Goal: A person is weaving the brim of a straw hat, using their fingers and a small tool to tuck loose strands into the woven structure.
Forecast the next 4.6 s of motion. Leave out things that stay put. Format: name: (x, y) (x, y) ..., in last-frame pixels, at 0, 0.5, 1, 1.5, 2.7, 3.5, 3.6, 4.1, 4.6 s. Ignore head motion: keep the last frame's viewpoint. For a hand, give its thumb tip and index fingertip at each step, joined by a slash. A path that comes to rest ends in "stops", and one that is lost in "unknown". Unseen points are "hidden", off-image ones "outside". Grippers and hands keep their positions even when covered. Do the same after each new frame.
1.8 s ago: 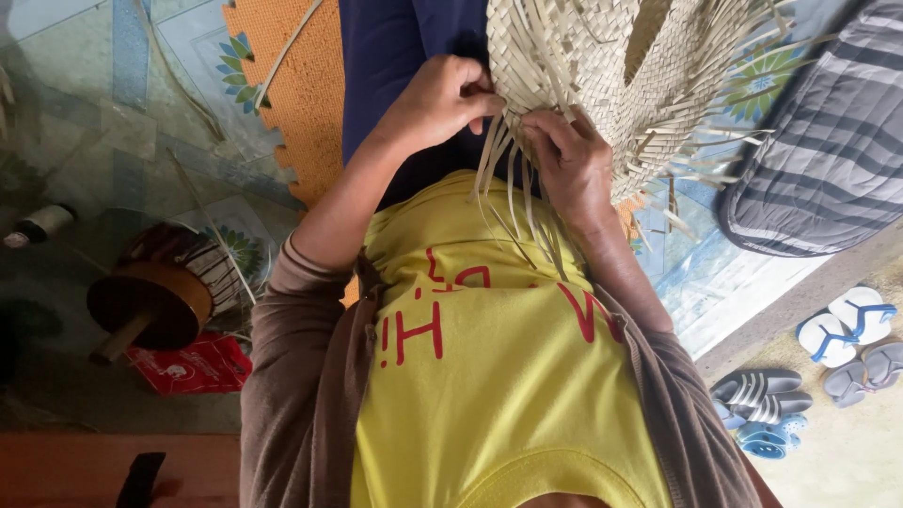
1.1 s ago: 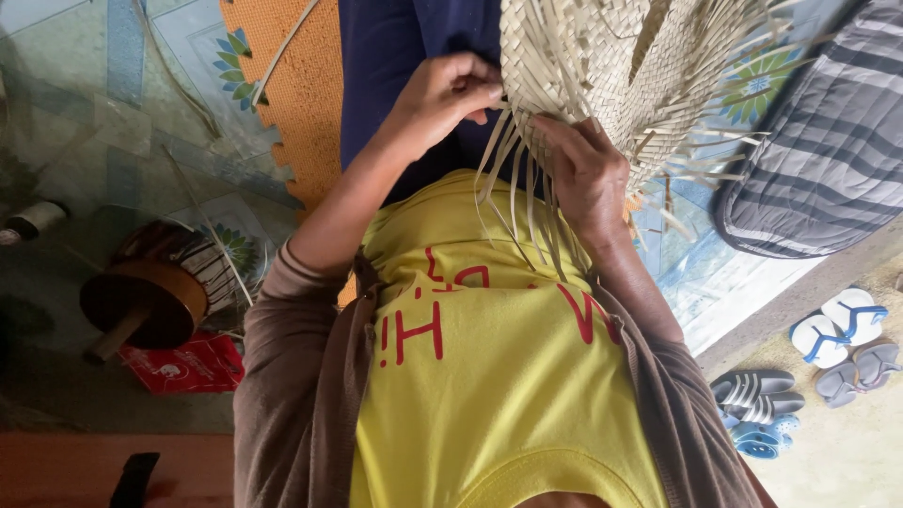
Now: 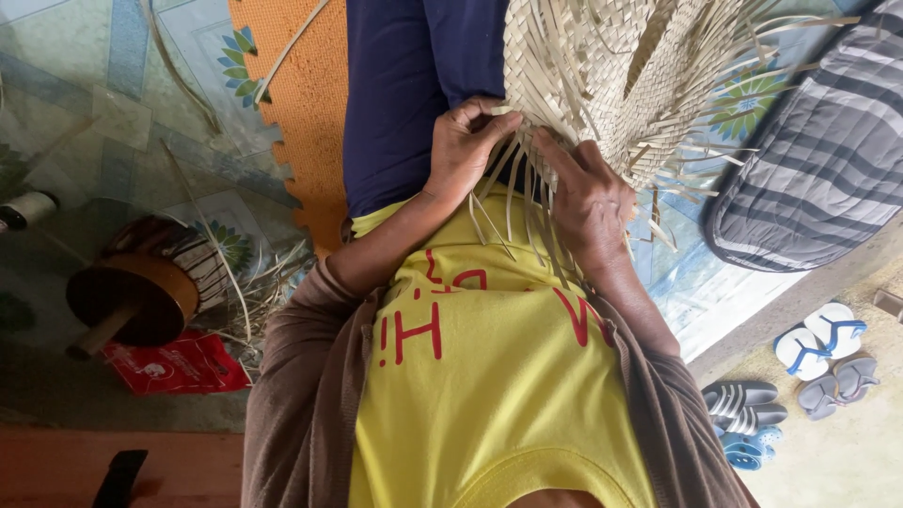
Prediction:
left hand: (514, 120)/(513, 113) (511, 118)/(510, 108) (533, 130)/(520, 134) (529, 123)/(515, 133) (524, 132)/(505, 147) (511, 138)/(522, 123) (507, 142)/(519, 128) (505, 136)/(513, 135) (527, 208)/(531, 204)
right hand: (567, 156)/(543, 131) (599, 169)/(573, 159) (595, 169)/(572, 147) (623, 178)/(629, 177) (560, 153)/(549, 143) (544, 142)/(540, 137) (542, 145)/(540, 140) (545, 143)/(541, 140) (552, 142)/(545, 141)

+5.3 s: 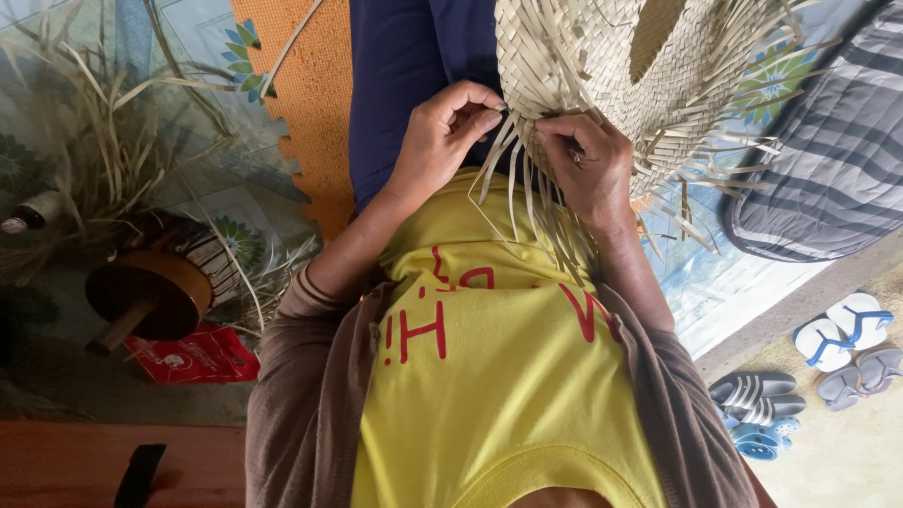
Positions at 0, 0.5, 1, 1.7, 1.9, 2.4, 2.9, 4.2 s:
left hand: (499, 121)/(499, 109) (497, 82)/(468, 125) (512, 120)/(504, 100) (507, 117)/(495, 115) (500, 85)/(499, 62) (437, 83)/(495, 82) (503, 84)/(505, 79) (501, 78)/(506, 79)
right hand: (541, 135)/(541, 127) (543, 135)/(543, 130) (545, 139)/(545, 135) (568, 149)/(531, 122) (562, 134)/(552, 118) (547, 128)/(540, 111) (532, 114)/(516, 89) (614, 164)/(594, 160)

